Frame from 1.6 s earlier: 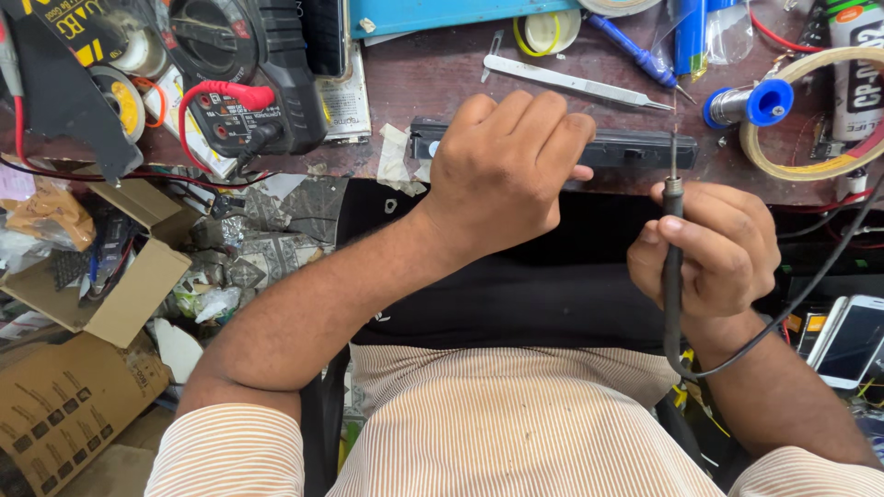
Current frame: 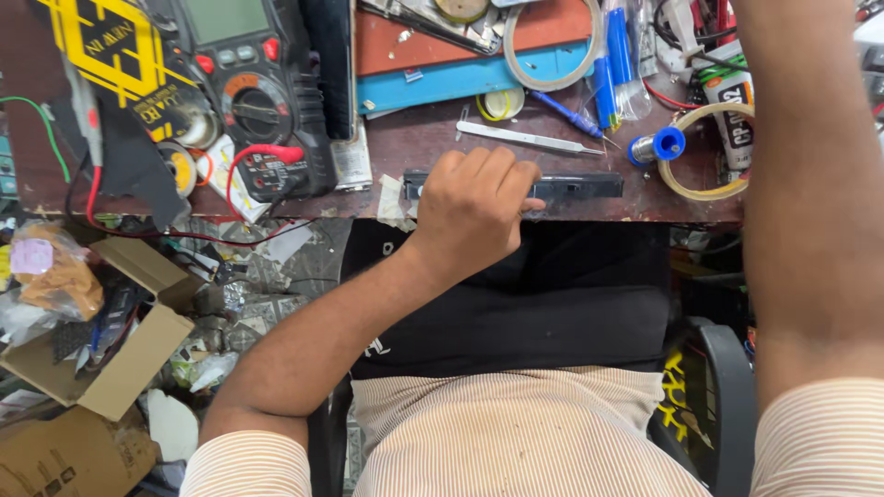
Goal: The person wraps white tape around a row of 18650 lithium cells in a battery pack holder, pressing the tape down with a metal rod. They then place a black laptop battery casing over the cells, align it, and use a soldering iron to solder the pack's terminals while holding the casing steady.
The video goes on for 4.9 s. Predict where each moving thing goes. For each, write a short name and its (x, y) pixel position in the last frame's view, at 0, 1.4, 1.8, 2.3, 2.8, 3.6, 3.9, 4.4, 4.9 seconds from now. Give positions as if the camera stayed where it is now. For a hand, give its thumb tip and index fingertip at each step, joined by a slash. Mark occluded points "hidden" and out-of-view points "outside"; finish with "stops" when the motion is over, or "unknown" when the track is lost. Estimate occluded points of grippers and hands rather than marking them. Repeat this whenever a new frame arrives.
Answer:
black laptop battery pack: (514, 185) (489, 182) (537, 174) stops
corded soldering iron: hidden (610, 182) (616, 218) (556, 238) (558, 252) (550, 258) stops
left hand: (538, 201)/(529, 181) (465, 205)/(455, 163) (502, 201)/(485, 167) (504, 198)/(488, 176) (497, 203)/(480, 176) stops
right hand: (727, 7)/outside (575, 187)/(593, 177) (563, 215)/(592, 207) (536, 226)/(551, 220) (538, 244)/(548, 230) (535, 247)/(539, 240) stops

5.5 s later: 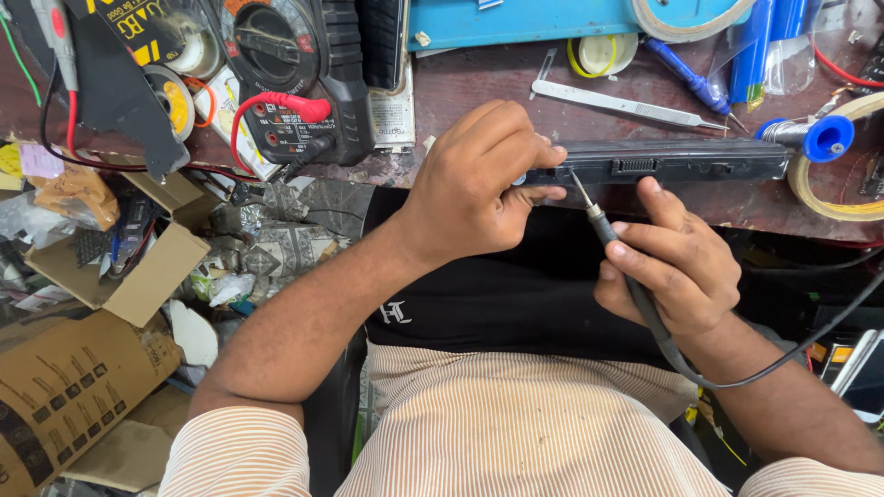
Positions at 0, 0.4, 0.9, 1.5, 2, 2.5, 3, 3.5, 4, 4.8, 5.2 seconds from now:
black laptop battery pack: (637, 162) (630, 162) (634, 166) (636, 163) (620, 164) (621, 198) (725, 270) (808, 291) (774, 263) (774, 271) (778, 275)
corded soldering iron: (620, 262) (679, 270) hidden hidden (721, 195) (751, 184) outside outside outside (834, 430) (818, 427)
left hand: (569, 191)/(549, 159) (560, 186)/(544, 156) (558, 188)/(543, 157) (558, 189)/(545, 155) (513, 180)/(522, 137) (587, 277)/(574, 235) (752, 356)/(768, 291) (804, 343)/outside (763, 336)/(817, 301) (777, 331)/(813, 295) (782, 344)/(812, 298)
right hand: (605, 244)/(614, 245) (670, 251)/(693, 249) outside outside (647, 192)/(690, 202) (669, 173)/(718, 199) (869, 315)/outside (877, 405)/outside (845, 414)/outside (782, 405)/(830, 415) (760, 404)/(807, 409)

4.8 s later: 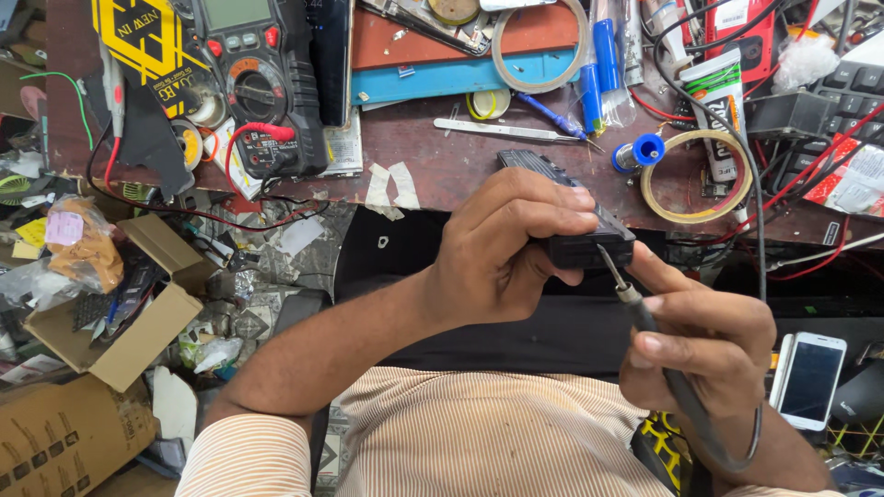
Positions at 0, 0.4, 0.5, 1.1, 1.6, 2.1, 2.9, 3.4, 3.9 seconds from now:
black laptop battery pack: (569, 211) (570, 212) (570, 212) (571, 213) (570, 211) (571, 211) (570, 213) (569, 212) (554, 198)
corded soldering iron: (656, 342) (647, 343) (646, 343) (648, 345) (650, 343) (649, 346) (650, 346) (678, 346) hidden
left hand: (590, 260)/(584, 217) (592, 268)/(583, 219) (592, 270)/(583, 222) (595, 276)/(585, 223) (594, 274)/(585, 222) (592, 275)/(586, 223) (592, 277)/(585, 225) (590, 270)/(583, 222) (565, 232)/(553, 191)
right hand: (625, 333)/(647, 327) (611, 336)/(634, 328) (607, 341)/(628, 327) (613, 334)/(637, 332) (614, 333)/(639, 329) (615, 337)/(638, 332) (615, 337)/(641, 331) (653, 332)/(684, 323) unknown

